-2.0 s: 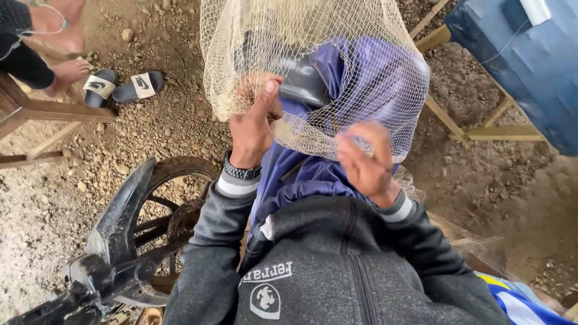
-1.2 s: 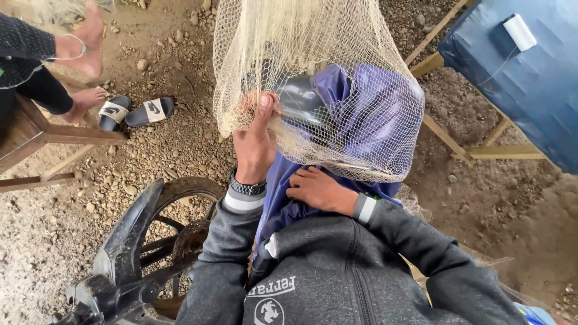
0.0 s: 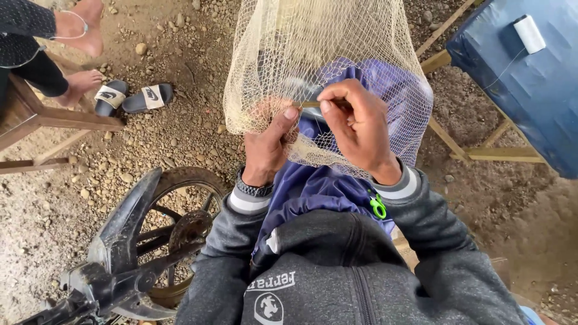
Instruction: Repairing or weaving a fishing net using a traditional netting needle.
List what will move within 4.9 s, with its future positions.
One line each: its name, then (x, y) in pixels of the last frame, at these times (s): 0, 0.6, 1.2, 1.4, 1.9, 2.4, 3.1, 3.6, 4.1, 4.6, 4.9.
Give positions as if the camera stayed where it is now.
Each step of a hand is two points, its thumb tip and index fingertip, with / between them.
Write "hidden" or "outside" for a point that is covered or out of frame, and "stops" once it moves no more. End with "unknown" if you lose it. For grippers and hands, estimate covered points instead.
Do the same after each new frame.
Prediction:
cream mesh fishing net: (321, 77) (323, 72) (332, 71) (334, 72) (332, 75) (347, 76) (341, 86) (347, 76) (344, 77) (340, 75) (338, 75)
short pale bamboo gauge stick: (313, 105) (311, 110) (313, 105) (316, 107) (316, 113) (327, 116) (322, 96) (314, 93) (308, 106) (303, 109) (304, 107)
long brown netting needle: hidden hidden hidden hidden hidden hidden hidden (382, 252) (385, 205) (453, 168) (527, 68)
left hand: (295, 113)/(292, 130) (299, 113)/(294, 126) (297, 101)/(309, 121) (305, 89)/(314, 115) (305, 98)/(313, 127) (318, 99)/(337, 118) (304, 88)/(325, 91) (290, 89)/(314, 93) (296, 94)/(308, 102) (295, 92)/(305, 104) (290, 95)/(307, 104)
right hand: (329, 101)/(322, 101) (325, 109)/(321, 106) (316, 129)/(310, 116) (311, 137)/(313, 123) (337, 135)/(331, 132) (376, 144)/(364, 142) (340, 206)/(334, 206) (371, 232)/(366, 228) (373, 200)/(378, 199) (456, 162)/(478, 132) (525, 68)/(540, 57)

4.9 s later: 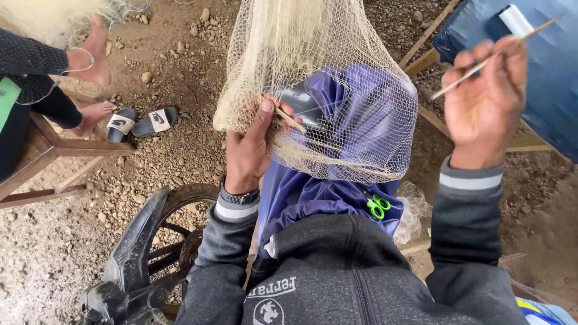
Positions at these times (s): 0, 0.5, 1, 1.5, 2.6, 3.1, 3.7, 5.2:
short pale bamboo gauge stick: (284, 115) (285, 110) (290, 119) (294, 124) (305, 116) (317, 137) (315, 137) (309, 141)
long brown netting needle: (495, 57) (316, 93) (313, 96) (297, 106) (346, 200) (351, 186) (346, 244) (320, 119)
left hand: (268, 104)/(286, 111) (268, 103)/(279, 128) (278, 98)/(289, 123) (287, 117)/(289, 148) (298, 124)/(302, 113) (310, 123)/(324, 120) (265, 151)/(308, 123) (305, 128)/(310, 139)
right hand: (494, 57)/(504, 45) (316, 92)/(312, 87) (313, 96)/(309, 96) (304, 118)/(290, 93) (341, 195)/(323, 180) (347, 180)/(328, 170) (331, 241)/(311, 220) (329, 122)/(322, 112)

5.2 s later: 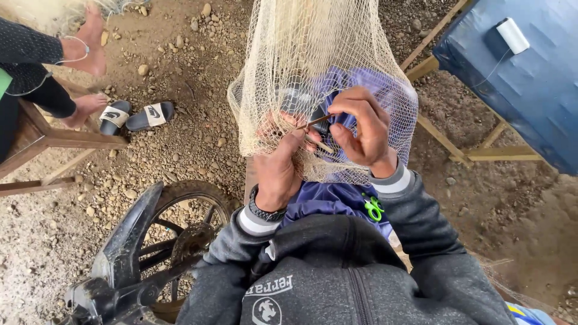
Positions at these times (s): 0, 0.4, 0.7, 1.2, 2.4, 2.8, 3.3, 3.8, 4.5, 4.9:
cream mesh fishing net: (318, 83) (320, 85) (318, 88) (321, 98) (319, 92) (312, 95) stops
short pale bamboo gauge stick: (312, 140) (315, 140) (316, 140) (308, 142) (317, 143) (315, 146) (315, 149) (314, 151) (316, 153) (316, 144)
long brown netting needle: (325, 118) (327, 160) (328, 183) (330, 221) (265, 231) (346, 119) (328, 130) (327, 127) (312, 138) (348, 228)
left hand: (309, 126)/(314, 138) (304, 147)/(315, 138) (283, 136)/(292, 122) (310, 144)/(310, 143) (295, 143)/(303, 138) (301, 140)/(315, 140) (308, 141)/(313, 148) (301, 144)/(312, 148) (314, 150)/(318, 152) (314, 160)/(314, 139)
right hand: (334, 122)/(328, 111) (315, 148)/(303, 145) (388, 193)/(376, 188) (325, 205)/(307, 198) (267, 234)/(256, 198) (355, 115)/(352, 109) (334, 124)/(327, 123) (334, 123)/(329, 121) (331, 154)/(317, 126) (355, 238)/(333, 216)

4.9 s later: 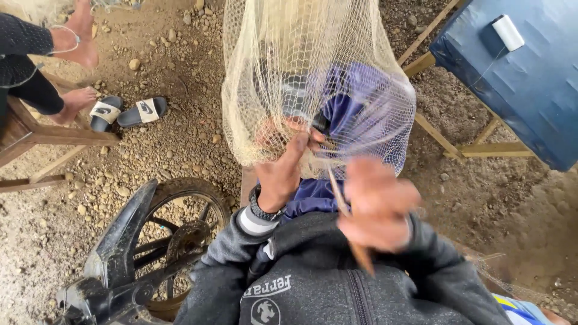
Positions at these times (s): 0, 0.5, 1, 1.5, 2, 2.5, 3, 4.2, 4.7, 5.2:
long brown netting needle: (350, 221) (342, 232) (336, 240) (339, 195) (331, 115) (334, 118) (317, 131) (304, 233) stops
left hand: (312, 152)/(313, 130) (296, 140)/(299, 129) (309, 151)/(323, 139) (301, 137)/(326, 132) (295, 133)/(315, 135) (296, 135)/(311, 137) (299, 139)/(311, 143) (292, 130)/(314, 122) (314, 118)/(322, 129) (300, 141)/(313, 144)
right hand: (357, 232)/(335, 209) (328, 193)/(318, 172) (314, 211)/(297, 194) (340, 201)/(334, 152) (335, 109)/(339, 102) (344, 112)/(337, 115) (331, 139)/(313, 121) (290, 247)/(292, 247) (354, 178)/(349, 155) (301, 218)/(287, 206)

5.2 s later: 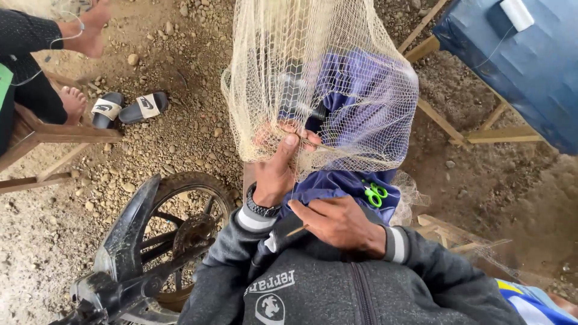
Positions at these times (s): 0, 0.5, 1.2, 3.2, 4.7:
cream mesh fishing net: (314, 86) (313, 79) (298, 71) (309, 80) (313, 71)
short pale bamboo gauge stick: (312, 143) (318, 139) (297, 114) (302, 122) (306, 123)
long brown netting needle: (307, 227) (344, 194) (374, 53) hidden (255, 215)
left hand: (297, 138)/(311, 141) (294, 128)/(299, 145) (273, 123)/(278, 106) (282, 133)/(299, 126) (294, 134)/(304, 122)
right hand: (301, 215)/(287, 204) (344, 183)/(327, 173) (357, 35)/(358, 39) outside/(538, 207) (251, 240)/(253, 185)

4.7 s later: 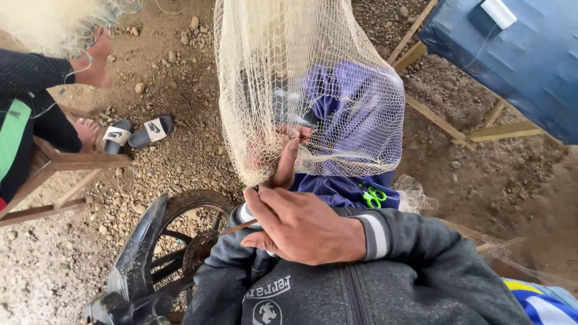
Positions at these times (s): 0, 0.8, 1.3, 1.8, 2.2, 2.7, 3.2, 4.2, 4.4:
cream mesh fishing net: (303, 86) (294, 88) (304, 86) (300, 88) (296, 89) (296, 85) (301, 87) (309, 96) (309, 98)
short pale bamboo gauge stick: (300, 135) (293, 134) (311, 147) (305, 148) (301, 153) (304, 139) (306, 125) (313, 134) (313, 137)
long brown netting needle: (248, 224) (377, 132) (274, 254) (455, 95) (317, 119) (288, 141) (310, 165) (341, 197) (339, 198)
left hand: (289, 146)/(298, 133) (278, 144)/(287, 134) (292, 165)/(321, 147) (292, 142)/(317, 146) (287, 143)/(298, 143) (296, 145)/(304, 144) (292, 133)/(317, 124) (306, 125)/(317, 129) (302, 132)/(313, 130)
right hand: (245, 248)/(245, 196) (370, 125)/(368, 107) (280, 252)/(274, 219) (424, 102)/(413, 109) (324, 117)/(315, 116) (299, 149)/(282, 135) (454, 152)/(448, 134) (339, 191)/(323, 181) (337, 189)/(323, 181)

